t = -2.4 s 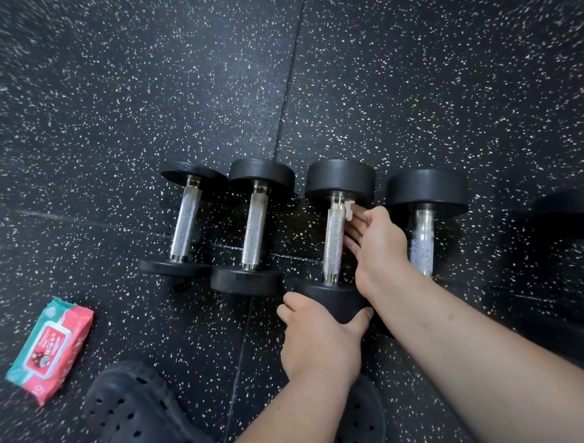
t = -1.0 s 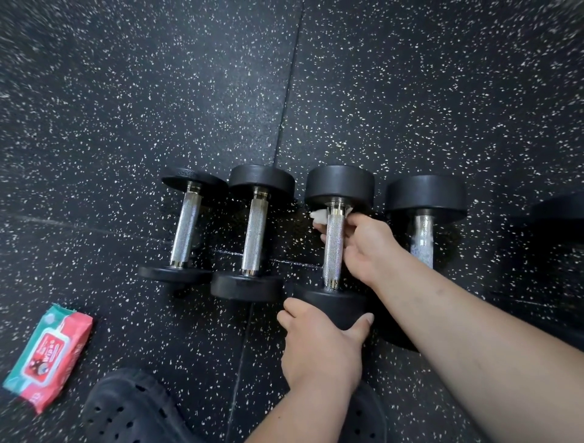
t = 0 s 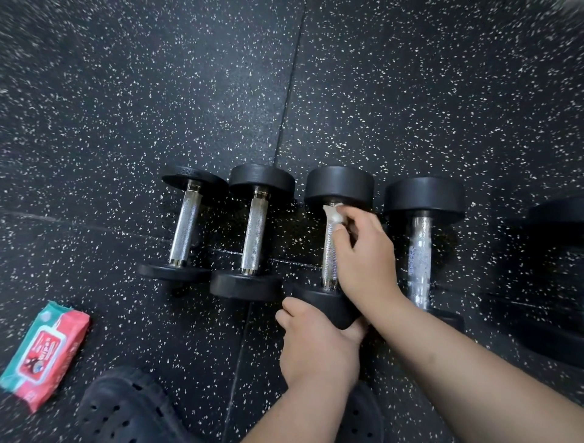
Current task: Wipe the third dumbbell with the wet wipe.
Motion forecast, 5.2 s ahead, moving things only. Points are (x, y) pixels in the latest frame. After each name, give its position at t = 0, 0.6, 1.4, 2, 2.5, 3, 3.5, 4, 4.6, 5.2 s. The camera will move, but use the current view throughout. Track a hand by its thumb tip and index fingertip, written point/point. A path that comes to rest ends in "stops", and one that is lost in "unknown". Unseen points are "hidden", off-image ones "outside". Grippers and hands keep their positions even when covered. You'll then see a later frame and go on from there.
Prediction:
crumpled white wet wipe: (334, 214) (322, 224) (330, 219) (324, 227) (320, 228) (321, 229) (336, 228) (346, 220) (324, 229) (320, 230)
right hand: (339, 225)/(338, 210) (346, 219)/(337, 216) (335, 231)/(331, 225) (325, 240)/(322, 237) (327, 224)/(322, 226) (330, 232)/(326, 223) (345, 229)/(341, 226) (348, 221)/(348, 219) (339, 237)/(334, 227) (348, 227)/(327, 225)

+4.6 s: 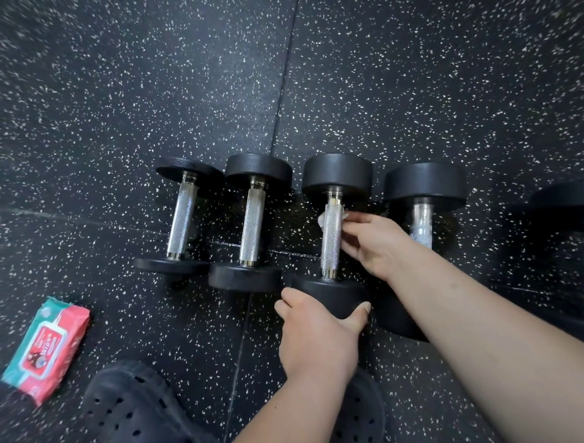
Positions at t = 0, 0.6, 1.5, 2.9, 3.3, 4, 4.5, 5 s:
crumpled white wet wipe: (323, 219) (319, 220) (341, 217) hidden (318, 226) (328, 229) (336, 223) (342, 229)
right hand: (338, 227)/(333, 216) (347, 216)/(326, 214) (339, 215)/(341, 216) (331, 230)/(320, 236) (327, 240)/(315, 229) (337, 234)/(329, 232) (344, 226)/(337, 220) (344, 235)/(342, 228)

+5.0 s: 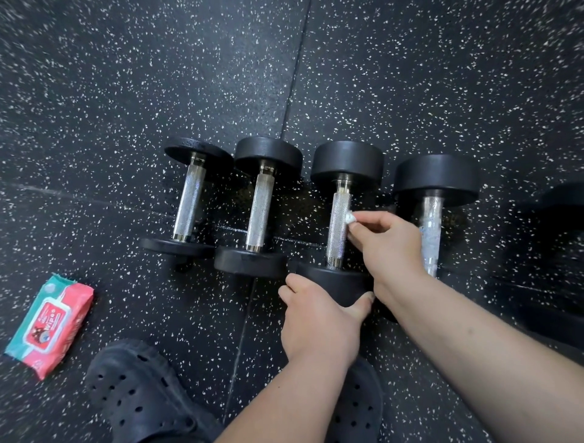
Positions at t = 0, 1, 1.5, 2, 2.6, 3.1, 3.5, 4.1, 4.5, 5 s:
crumpled white wet wipe: (350, 218) (340, 221) (327, 227) (328, 225) (351, 226) (345, 229) (350, 237) (356, 220) (349, 231) (350, 245)
right hand: (352, 225)/(351, 217) (351, 222)/(349, 215) (341, 229)/(329, 220) (339, 234)/(324, 224) (349, 239)/(344, 230) (345, 231)/(351, 234) (351, 238)/(356, 241) (355, 219)/(359, 210) (348, 227)/(349, 225) (350, 238)/(350, 238)

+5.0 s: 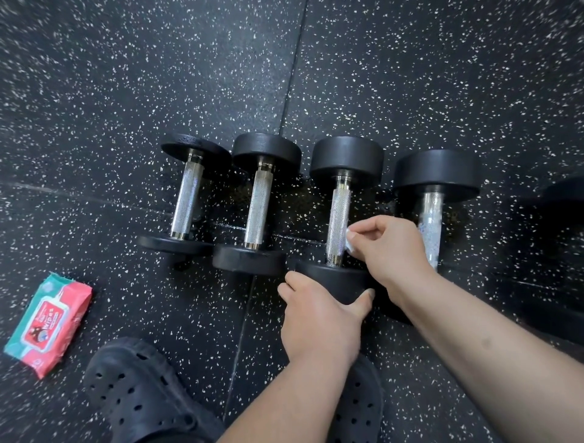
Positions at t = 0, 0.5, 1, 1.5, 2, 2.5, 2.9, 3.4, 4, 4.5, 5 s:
crumpled white wet wipe: (349, 241) (350, 244) (350, 240) (337, 226) (333, 228) (315, 243) (320, 246) (326, 259) (327, 257) (330, 258) (333, 258)
right hand: (350, 234)/(349, 234) (348, 241)/(352, 230) (349, 239)/(346, 227) (335, 231)/(335, 227) (340, 230)/(333, 227) (313, 236)/(306, 230) (318, 241)/(313, 234) (324, 255)/(317, 252) (339, 262)/(325, 262) (343, 260)/(332, 262) (346, 259)/(334, 259)

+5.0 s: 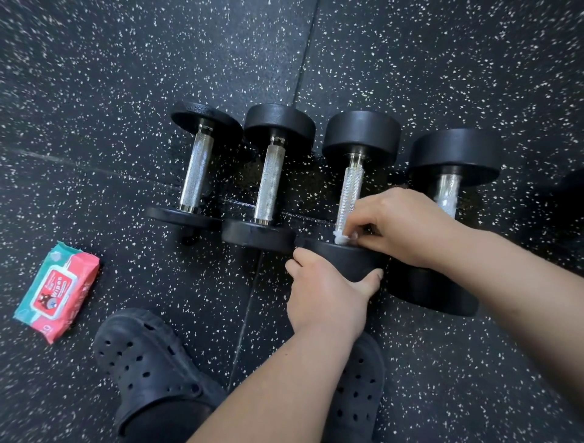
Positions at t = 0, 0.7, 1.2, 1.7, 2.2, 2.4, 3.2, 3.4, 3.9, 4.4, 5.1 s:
crumpled white wet wipe: (343, 237) (331, 236) (331, 234) (334, 237) (358, 237) (346, 233) (340, 195) (332, 195) (329, 210) (335, 222) (345, 239)
right hand: (357, 238)/(345, 238) (355, 249)/(343, 231) (357, 246)/(329, 225) (362, 243)/(337, 232) (362, 248)/(360, 223) (340, 243)/(360, 230) (336, 196)/(340, 195) (340, 191)/(342, 191) (333, 202)/(336, 200) (334, 197)/(331, 201) (348, 240)/(338, 241)

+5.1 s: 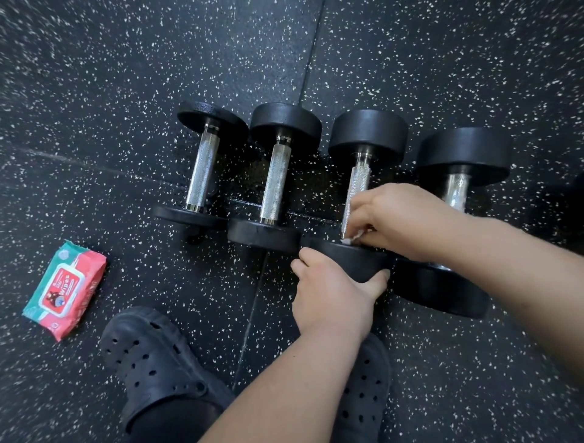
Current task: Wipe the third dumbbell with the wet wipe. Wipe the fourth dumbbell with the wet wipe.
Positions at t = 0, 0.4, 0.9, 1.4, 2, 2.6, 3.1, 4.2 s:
crumpled white wet wipe: (351, 238) (363, 236) (339, 237) (361, 236) (360, 238) (364, 237) (387, 218) (538, 204)
left hand: (390, 272)/(320, 260) (388, 270)/(315, 256) (388, 271)/(317, 258) (387, 272)/(318, 259) (389, 272)/(321, 261) (389, 272)/(321, 262) (396, 293)/(311, 260) (506, 276)/(421, 253)
right hand: (354, 240)/(345, 241) (366, 230)/(364, 231) (362, 239)/(352, 235) (361, 245)/(361, 244) (365, 244)/(357, 236) (363, 246)/(362, 243) (389, 221)/(382, 217) (537, 201)/(537, 200)

